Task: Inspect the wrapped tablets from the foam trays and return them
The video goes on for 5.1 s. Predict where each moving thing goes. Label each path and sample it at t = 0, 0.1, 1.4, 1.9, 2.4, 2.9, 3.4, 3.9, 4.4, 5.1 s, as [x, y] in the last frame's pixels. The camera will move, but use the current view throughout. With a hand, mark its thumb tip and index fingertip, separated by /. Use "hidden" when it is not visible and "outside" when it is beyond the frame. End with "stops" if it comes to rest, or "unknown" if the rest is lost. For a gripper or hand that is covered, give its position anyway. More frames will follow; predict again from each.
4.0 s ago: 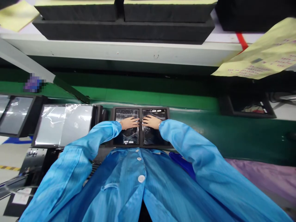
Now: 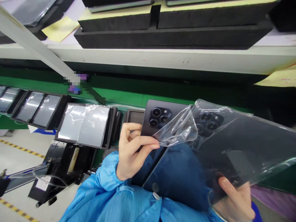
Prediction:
dark gray tablet in clear film: [153, 147] [153, 147] hidden hidden hidden hidden hidden hidden [177, 154] [175, 157]
dark gray tablet in clear film: [217, 162] [217, 162] [185, 155] [191, 157] [197, 159] [200, 160] [198, 160] [192, 157] [178, 161] [176, 167]
left hand: [156, 142]/[157, 142] [157, 142]/[157, 143] [143, 127]/[147, 112] [157, 137]/[167, 142] [163, 145]/[170, 151] [163, 142]/[167, 148] [162, 143]/[168, 149] [165, 144]/[166, 134] [158, 145]/[158, 140] [156, 147]/[154, 143]
right hand: [215, 170]/[222, 163] [215, 171]/[221, 164] [193, 160]/[205, 145] [194, 162]/[209, 149] [198, 165]/[213, 153] [198, 168]/[217, 158] [196, 167]/[212, 159] [195, 164]/[206, 153] [192, 160]/[189, 147] [198, 161]/[195, 155]

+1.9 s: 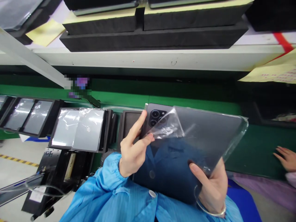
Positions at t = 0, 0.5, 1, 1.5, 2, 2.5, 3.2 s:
dark gray tablet in clear film: [184, 155] [189, 156] [193, 158] [190, 158] [184, 156] [172, 160] [169, 167]
left hand: [150, 138]/[159, 142] [156, 146]/[163, 152] [156, 143]/[160, 148] [155, 144]/[160, 150] [158, 145]/[156, 135] [151, 146]/[151, 141] [150, 148]/[148, 144]
right hand: [187, 160]/[202, 146] [192, 162]/[205, 149] [192, 166]/[210, 153] [190, 164]/[205, 155] [189, 162]/[199, 150] [185, 158]/[182, 146] [190, 159]/[187, 153]

